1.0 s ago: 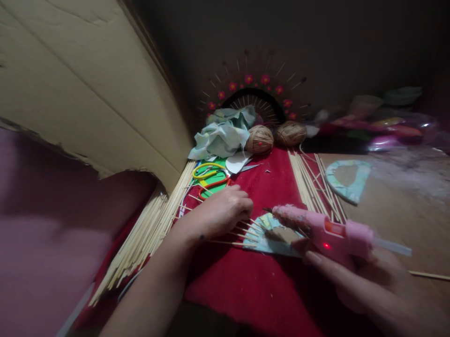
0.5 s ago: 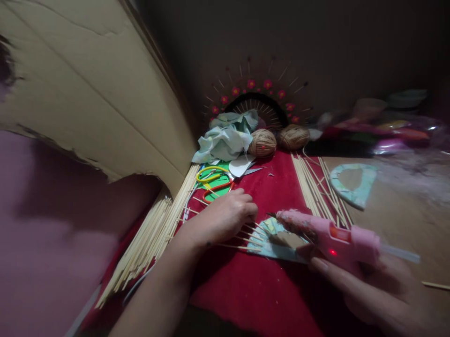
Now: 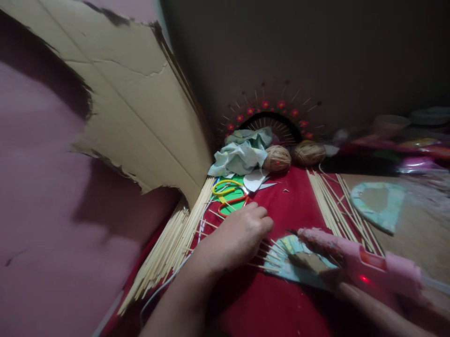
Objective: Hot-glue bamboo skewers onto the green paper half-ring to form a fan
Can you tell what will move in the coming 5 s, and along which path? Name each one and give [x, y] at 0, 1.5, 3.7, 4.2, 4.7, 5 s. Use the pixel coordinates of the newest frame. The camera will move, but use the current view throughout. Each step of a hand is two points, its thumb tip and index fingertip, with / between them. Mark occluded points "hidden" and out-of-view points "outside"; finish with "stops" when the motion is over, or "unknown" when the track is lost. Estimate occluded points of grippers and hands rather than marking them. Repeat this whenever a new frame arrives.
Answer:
pink hot glue gun: [368, 268] [370, 263] outside outside outside outside
left hand: [269, 232]/[263, 240] [274, 244]/[272, 253] unknown
right hand: [332, 279]/[315, 243] [341, 280]/[320, 236] [443, 277]/[402, 244] outside outside/[449, 230] outside

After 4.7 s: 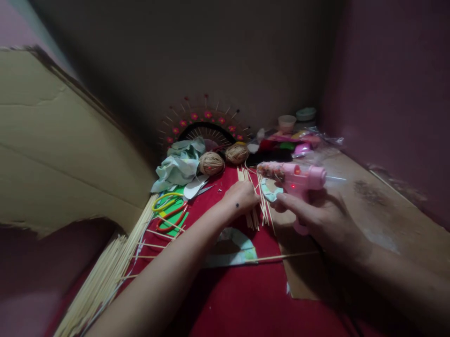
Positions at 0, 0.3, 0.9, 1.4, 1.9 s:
pink hot glue gun: [298, 178] [298, 179] [298, 182] [301, 279] [297, 288]
bamboo skewer: hidden hidden [227, 179] [211, 188] [209, 187]
left hand: [259, 197]/[253, 203] [265, 197]/[255, 202] [230, 200]/[226, 205] [219, 208]/[215, 206] [216, 209]/[213, 207]
right hand: [277, 193]/[278, 203] [278, 192]/[279, 202] [280, 202]/[282, 218] [285, 307]/[268, 255] [282, 313]/[266, 261]

